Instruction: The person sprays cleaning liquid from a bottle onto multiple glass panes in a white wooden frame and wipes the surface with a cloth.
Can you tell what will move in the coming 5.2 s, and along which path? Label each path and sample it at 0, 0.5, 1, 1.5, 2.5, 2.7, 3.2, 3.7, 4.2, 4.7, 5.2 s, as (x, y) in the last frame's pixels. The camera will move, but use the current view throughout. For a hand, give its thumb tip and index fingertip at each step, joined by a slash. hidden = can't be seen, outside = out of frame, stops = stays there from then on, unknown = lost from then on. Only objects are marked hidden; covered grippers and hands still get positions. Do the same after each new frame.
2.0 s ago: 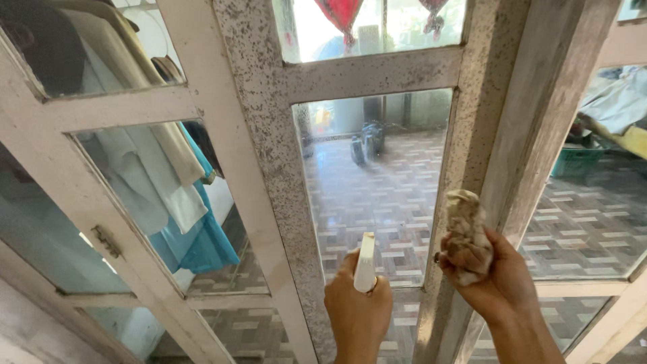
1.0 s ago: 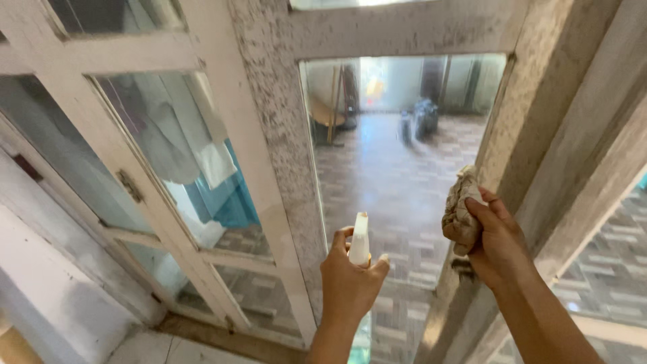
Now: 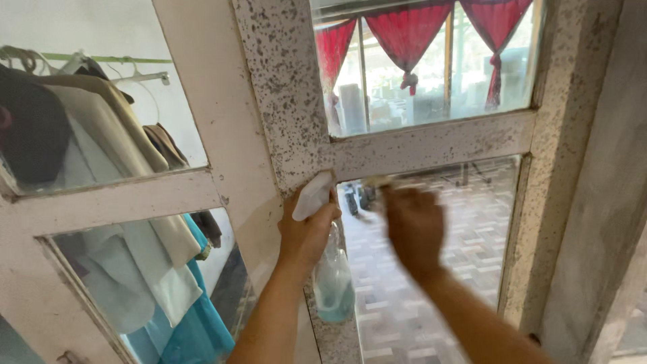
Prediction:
clear spray bottle with white nozzle: (329, 253) (323, 240) (317, 244) (318, 244) (416, 274) (430, 262) (471, 240) (465, 249) (407, 270) (353, 272) (327, 276)
dirty beige cloth: (389, 188) (347, 176) (346, 252) (353, 191) (416, 165) (436, 152) (473, 108) (466, 179) (484, 127) (332, 187) (384, 180)
left hand: (335, 206)/(327, 191) (333, 199)/(326, 183) (330, 209)/(326, 177) (331, 206)/(324, 178) (449, 223)/(400, 207) (440, 225)/(405, 208) (484, 206)/(452, 188) (479, 209)/(448, 192) (419, 228)/(389, 209) (361, 243)/(340, 228) (332, 240)/(319, 224)
right hand: (391, 197)/(387, 180) (351, 195)/(344, 183) (359, 268)/(338, 248) (358, 212)/(340, 203) (447, 180)/(426, 175) (465, 170)/(444, 165) (493, 125)/(478, 129) (482, 185)/(470, 185) (484, 144)/(493, 131) (352, 201)/(350, 188) (384, 189)/(381, 183)

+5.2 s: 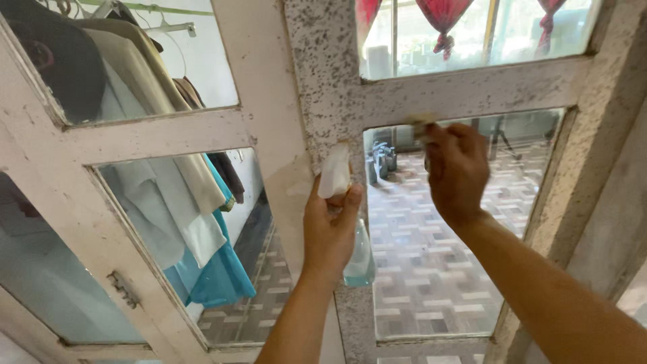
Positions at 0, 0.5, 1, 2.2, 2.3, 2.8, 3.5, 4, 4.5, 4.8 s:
clear spray bottle with white nozzle: (352, 224) (351, 240) (382, 234) (439, 164) (442, 169) (451, 210) (382, 223) (358, 220) (332, 229) (330, 237)
dirty beige cloth: (426, 127) (367, 194) (417, 118) outside (516, 28) (505, 84) (449, 112) (387, 73) (341, 83) (353, 208)
left hand: (361, 186)/(347, 171) (361, 204)/(350, 188) (393, 196)/(383, 184) (475, 108)/(451, 113) (477, 113)/(454, 117) (485, 158)/(468, 157) (396, 179)/(384, 183) (361, 174)/(355, 178) (334, 181)/(327, 191) (331, 192)/(326, 196)
right hand: (424, 139)/(423, 131) (379, 221)/(366, 208) (428, 148)/(418, 138) (542, 6)/outside (517, 52)/(521, 33) (511, 91)/(530, 89) (442, 123)/(452, 126) (394, 77)/(407, 79) (343, 86)/(354, 85) (356, 222)/(352, 219)

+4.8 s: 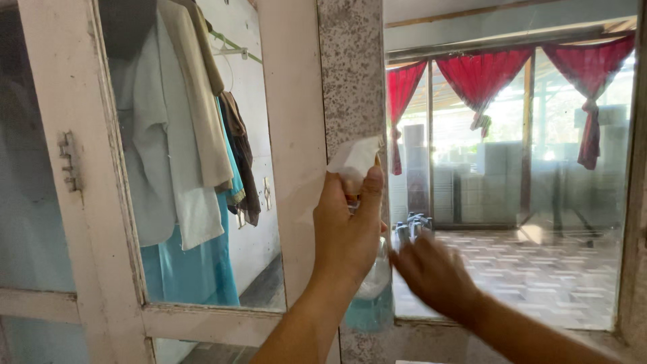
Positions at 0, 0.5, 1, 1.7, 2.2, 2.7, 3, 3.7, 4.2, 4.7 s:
clear spray bottle with white nozzle: (368, 245) (386, 283) (395, 289) (417, 301) (422, 320) (449, 332) (465, 299) (474, 191) (478, 181) (458, 184)
dirty beige cloth: (396, 243) (400, 126) (466, 145) (509, 275) (544, 272) (585, 268) (586, 241) outside outside (602, 73)
left hand: (375, 169)/(365, 191) (406, 206)/(394, 220) (412, 216)/(398, 219) (439, 232)/(421, 225) (436, 248)/(423, 237) (470, 258)/(445, 248) (477, 242)/(471, 256) (502, 119)/(477, 137) (501, 103)/(480, 121) (505, 108)/(499, 101)
right hand: (399, 263)/(394, 257) (409, 126)/(424, 130) (471, 153)/(484, 152) (502, 281)/(523, 288) (414, 305)/(416, 289) (585, 264)/(602, 272) (589, 258)/(609, 260) outside outside (630, 19)/(620, 35)

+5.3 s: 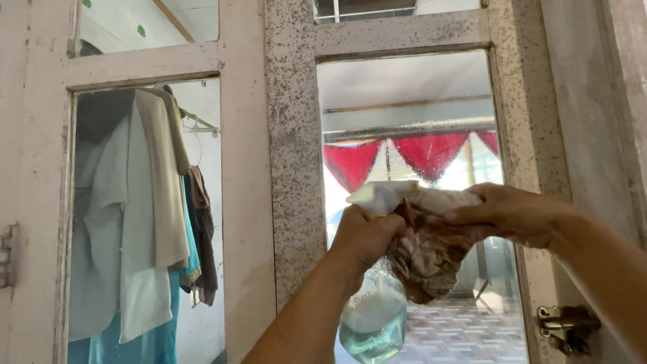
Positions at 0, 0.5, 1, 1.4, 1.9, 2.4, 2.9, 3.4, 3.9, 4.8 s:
clear spray bottle with white nozzle: (373, 283) (402, 275) (320, 256) (307, 250) (312, 252) (315, 246) (312, 245) (320, 264) (346, 269) (282, 281)
dirty beige cloth: (433, 243) (439, 221) (456, 153) (399, 131) (365, 82) (435, 92) (339, 130) (418, 101) (420, 121) (332, 165)
left hand: (404, 227)/(399, 230) (414, 208)/(408, 207) (332, 184)/(333, 195) (314, 182)/(313, 170) (310, 186)/(313, 172) (312, 189)/(313, 190) (309, 198)/(313, 195) (338, 212)/(340, 198) (368, 215)/(369, 219) (295, 225)/(299, 233)
right hand: (439, 213)/(433, 214) (458, 181)/(428, 198) (423, 168)/(421, 135) (365, 160)/(352, 132) (358, 91)/(361, 62) (418, 94)/(420, 88) (328, 163)/(313, 129) (404, 126)/(383, 95) (404, 143)/(395, 109) (335, 190)/(318, 165)

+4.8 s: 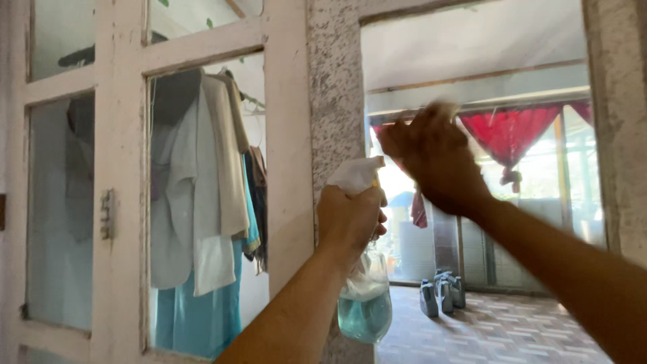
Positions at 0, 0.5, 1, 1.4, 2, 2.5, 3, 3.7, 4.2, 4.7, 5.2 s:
clear spray bottle with white nozzle: (363, 255) (352, 281) (386, 301) (444, 323) (480, 306) (490, 306) (420, 281) (383, 286) (403, 324) outside (378, 319)
dirty beige cloth: (417, 129) (410, 116) (430, 308) (504, 254) (578, 88) (570, 332) (532, 100) (515, 114) (431, 302) (563, 296) (399, 317)
left hand: (378, 197)/(382, 205) (367, 226)/(371, 239) (400, 240)/(404, 251) (460, 255)/(463, 242) (504, 243)/(502, 248) (510, 244)/(513, 253) (433, 222)/(435, 231) (392, 236)/(397, 243) (417, 267)/(418, 267) (456, 310)/(459, 315) (380, 260)/(383, 260)
right hand: (419, 159)/(401, 129) (416, 153)/(384, 116) (452, 332)/(429, 327) (508, 296)/(492, 247) (537, 115)/(547, 65) outside/(560, 319) (496, 133)/(503, 93) (498, 141)/(499, 93) outside/(404, 325) (547, 321)/(548, 280) (401, 342)/(383, 308)

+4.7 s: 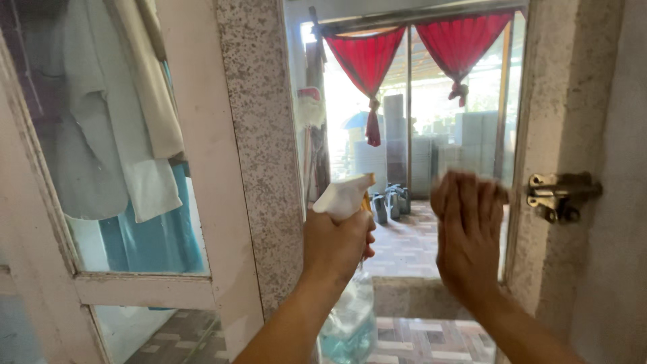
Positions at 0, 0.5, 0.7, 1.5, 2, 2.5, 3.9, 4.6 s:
clear spray bottle with white nozzle: (350, 278) (292, 231) (289, 221) (284, 162) (325, 146) (345, 163) (344, 247) outside
dirty beige cloth: (465, 194) (322, 228) (308, 98) outside outside (375, 211) (420, 188) outside
left hand: (367, 215)/(370, 220) (292, 173)/(298, 174) (291, 158)/(298, 166) (284, 94)/(290, 111) (331, 79)/(333, 85) (357, 100)/(358, 113) (362, 186)/(369, 192) outside
right hand: (449, 217)/(455, 181) (323, 249)/(307, 222) (345, 118)/(301, 101) (295, 9)/outside outside (394, 214)/(368, 207) (429, 228)/(404, 188) outside

